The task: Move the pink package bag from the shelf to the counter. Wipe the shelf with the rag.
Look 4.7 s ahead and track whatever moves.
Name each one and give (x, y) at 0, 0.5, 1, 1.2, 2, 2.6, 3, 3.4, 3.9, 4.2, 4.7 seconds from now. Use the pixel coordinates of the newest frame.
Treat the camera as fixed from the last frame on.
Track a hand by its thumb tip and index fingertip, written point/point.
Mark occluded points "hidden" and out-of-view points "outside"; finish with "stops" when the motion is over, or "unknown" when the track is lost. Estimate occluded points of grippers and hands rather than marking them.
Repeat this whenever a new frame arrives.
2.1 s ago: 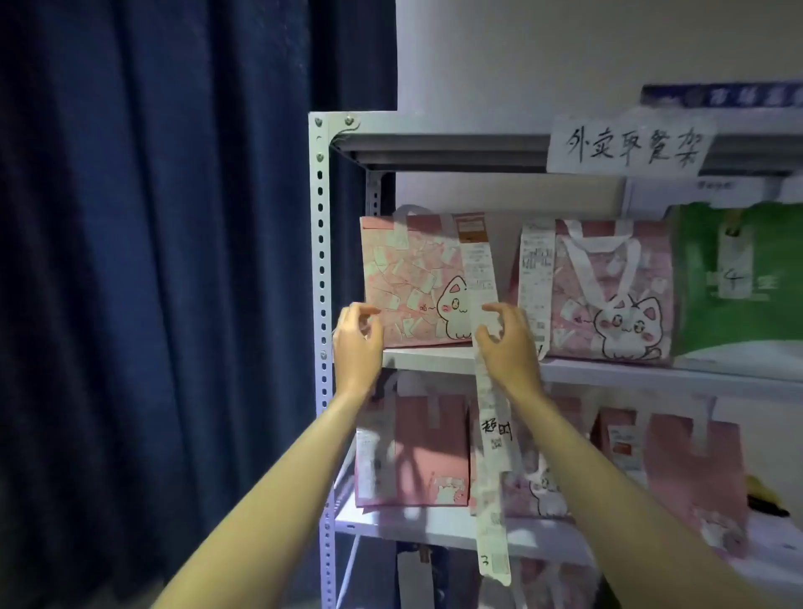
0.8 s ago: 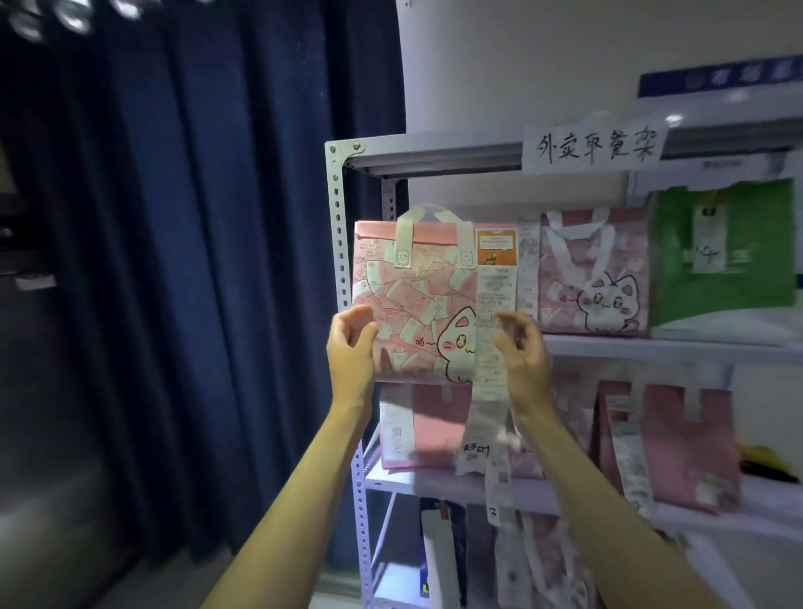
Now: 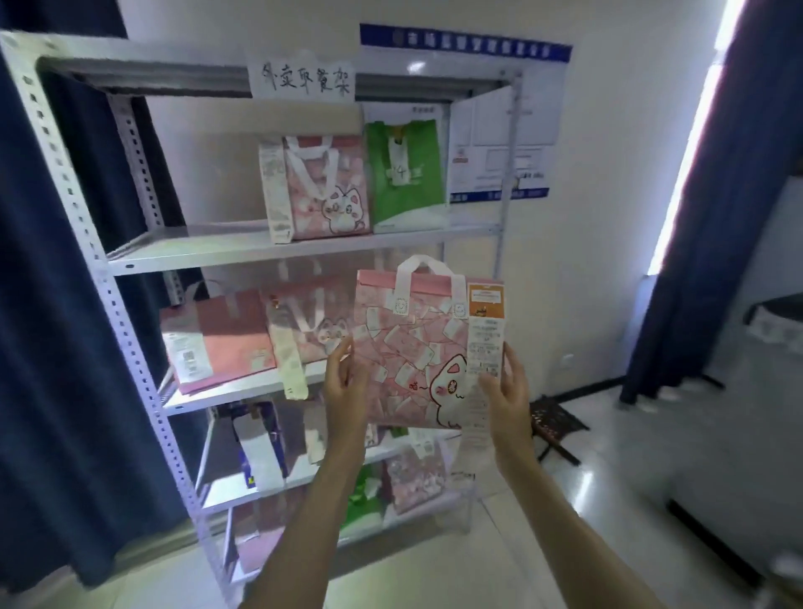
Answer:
pink cat-print bag with long receipt: (428, 350) (682, 342) (799, 331) outside outside outside outside outside outside hidden hidden
left hand: (364, 353)/(354, 334) (632, 332)/(617, 313) (747, 308)/(738, 300) (762, 292)/(756, 289) outside outside (801, 280)/outside (795, 290)/outside (703, 294)/(708, 288) (624, 288)/(628, 283) (526, 287)/(526, 283)
right hand: (478, 373)/(496, 342) (755, 367)/(782, 342) outside outside outside outside outside outside (751, 300)/(751, 299) (659, 290)/(658, 289) (547, 283)/(544, 285)

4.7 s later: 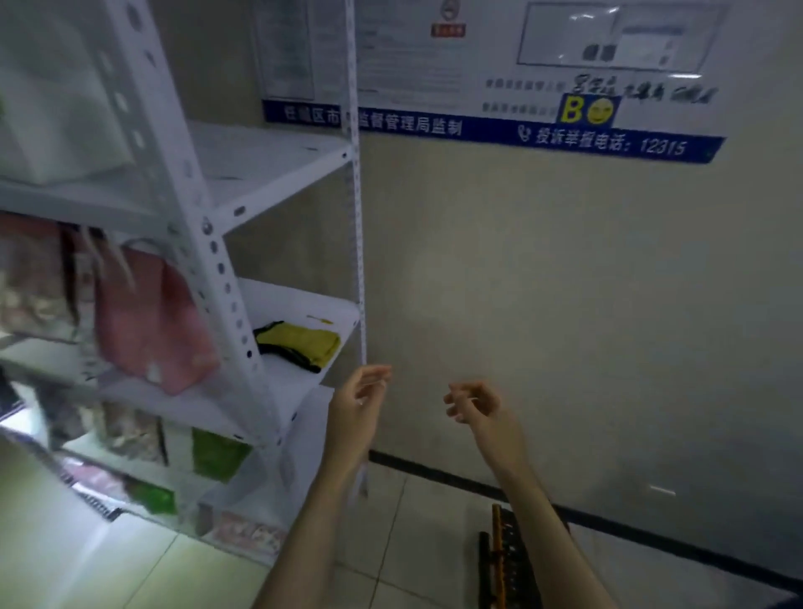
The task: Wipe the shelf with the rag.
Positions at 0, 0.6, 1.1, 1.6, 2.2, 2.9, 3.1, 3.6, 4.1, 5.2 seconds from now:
yellow rag with black trim: (299, 343) (299, 343) (278, 358) (308, 366) (263, 378) (254, 402) (284, 398) (301, 310) (293, 340) (308, 318)
left hand: (381, 380)/(389, 371) (302, 349)/(309, 337) (278, 349)/(282, 342) (293, 399)/(291, 382) (255, 325)/(236, 340) (214, 336)/(229, 360) (212, 329)/(226, 365) (216, 327)/(228, 359) (214, 326)/(232, 350) (215, 339)/(232, 348)
right hand: (457, 392)/(450, 391) (334, 335)/(328, 337) (273, 351)/(259, 332) (309, 362)/(291, 349) (258, 367)/(243, 370) (255, 385)/(239, 389) (290, 395)/(273, 387) (296, 302)/(281, 295) (293, 337)/(276, 326) (315, 308)/(296, 305)

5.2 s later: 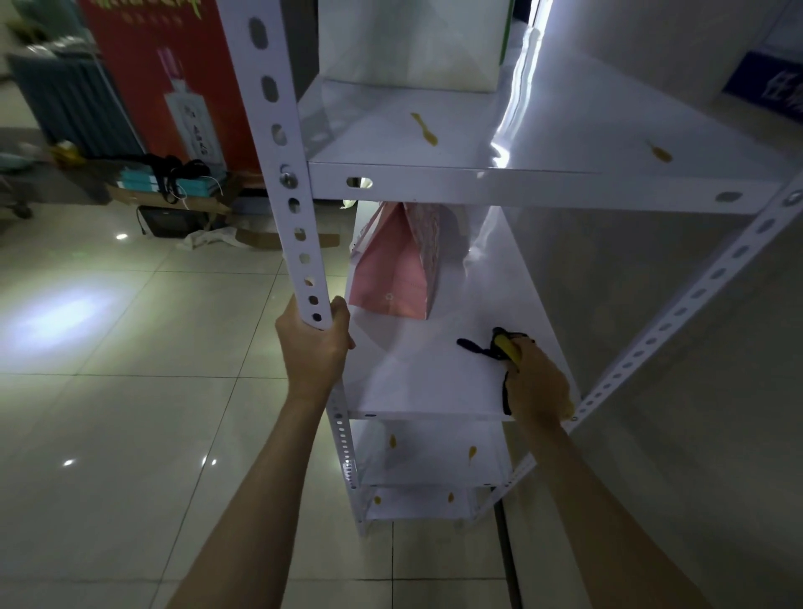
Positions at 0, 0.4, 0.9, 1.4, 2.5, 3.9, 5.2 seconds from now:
yellow rag with black trim: (514, 360) (429, 386) (424, 427) (472, 247) (450, 127) (644, 117) (643, 111)
left hand: (338, 296)/(334, 316) (339, 306)/(324, 326) (350, 298)/(298, 267) (333, 110)/(319, 103) (283, 101)/(295, 107) (308, 113)/(308, 114) (312, 121)/(307, 125)
right hand: (522, 359)/(510, 337) (428, 386)/(422, 365) (417, 410)/(417, 385) (469, 216)/(464, 166) (412, 104)/(431, 98) (619, 104)/(636, 91) (664, 115)/(668, 81)

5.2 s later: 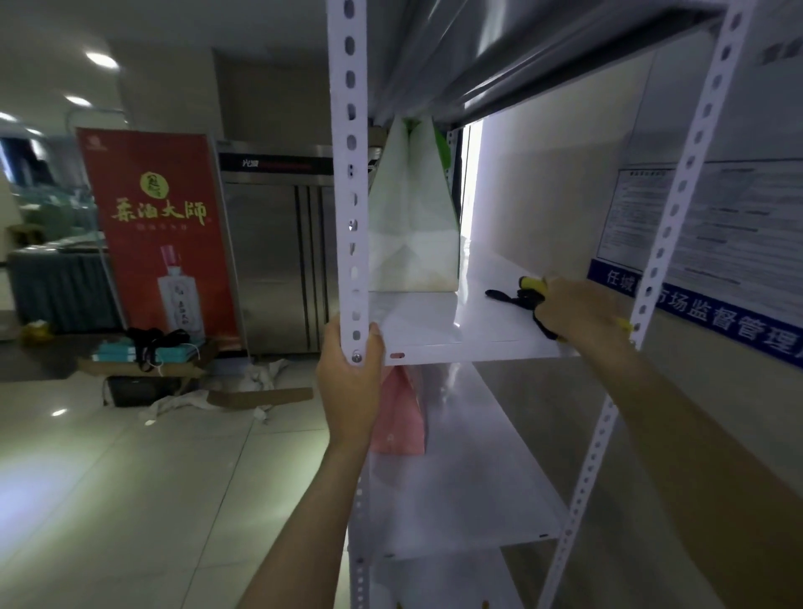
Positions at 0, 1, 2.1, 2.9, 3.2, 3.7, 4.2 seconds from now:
yellow rag with black trim: (542, 301) (432, 343) outside outside outside outside (419, 608)
left hand: (371, 326)/(364, 327) (366, 355)/(349, 322) (367, 512)/(342, 472) (381, 605)/(359, 580) (373, 606)/(363, 591) (369, 602)/(360, 599) (369, 605)/(361, 601)
right hand: (553, 304)/(550, 286) (422, 338)/(416, 320) outside/(443, 590) outside outside/(426, 600) outside outside/(412, 600)

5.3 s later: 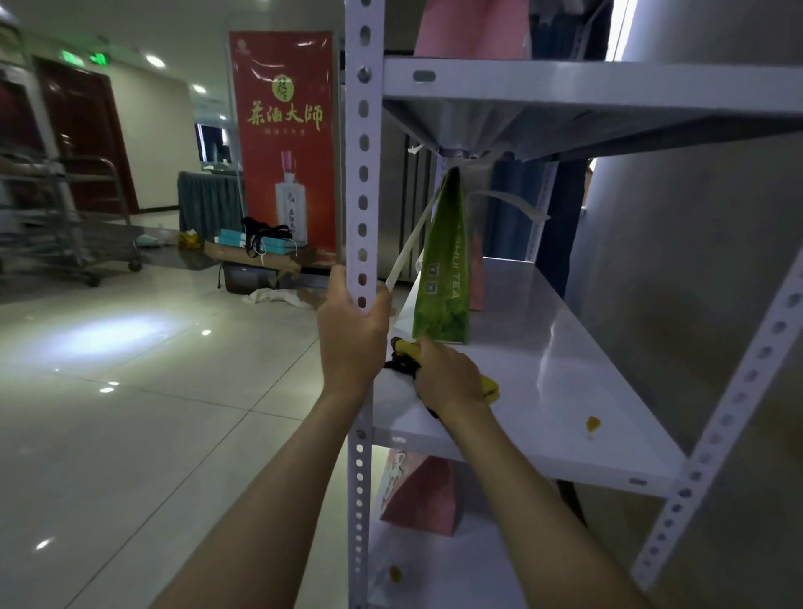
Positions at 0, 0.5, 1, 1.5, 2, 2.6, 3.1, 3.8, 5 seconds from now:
yellow rag with black trim: (420, 365) (428, 372) (510, 388) (580, 391) (520, 394) (482, 391) (567, 388) (516, 450) outside
left hand: (383, 284)/(369, 282) (383, 284)/(371, 287) (383, 282)/(369, 280) (382, 281)/(364, 278) (389, 272)/(372, 282) (390, 271)/(375, 278) (393, 273)/(374, 277) (384, 365)/(373, 352) (373, 492)/(361, 474)
right hand: (428, 365)/(420, 348) (438, 373)/(426, 353) (519, 376)/(500, 353) (567, 379)/(572, 378) (521, 397)/(504, 374) (483, 398)/(471, 376) (565, 387)/(557, 368) (527, 460)/(502, 421) outside/(392, 584)

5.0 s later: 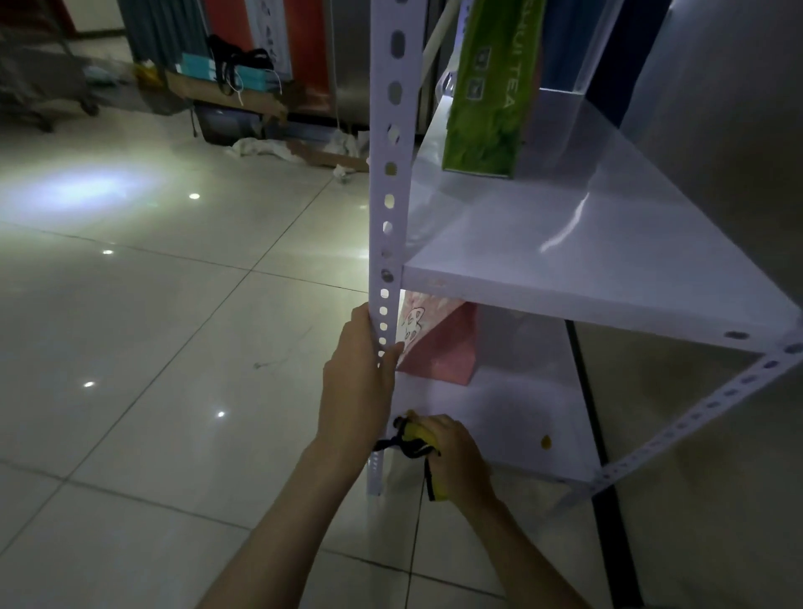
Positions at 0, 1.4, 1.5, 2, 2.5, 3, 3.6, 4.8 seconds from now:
yellow rag with black trim: (423, 450) (411, 405) (408, 423) (530, 415) (485, 421) (519, 419) (484, 423) (435, 499)
left hand: (398, 342)/(384, 324) (406, 347)/(382, 316) (405, 349)/(383, 316) (398, 350)/(382, 327) (397, 345)/(381, 320) (399, 344)/(381, 317) (400, 345)/(381, 322) (396, 366)/(382, 334)
right hand: (441, 453)/(411, 424) (415, 411)/(409, 396) (417, 437)/(408, 420) (547, 428)/(524, 402) (485, 418)/(483, 405) (528, 429)/(520, 407) (477, 432)/(489, 418) (453, 501)/(421, 483)

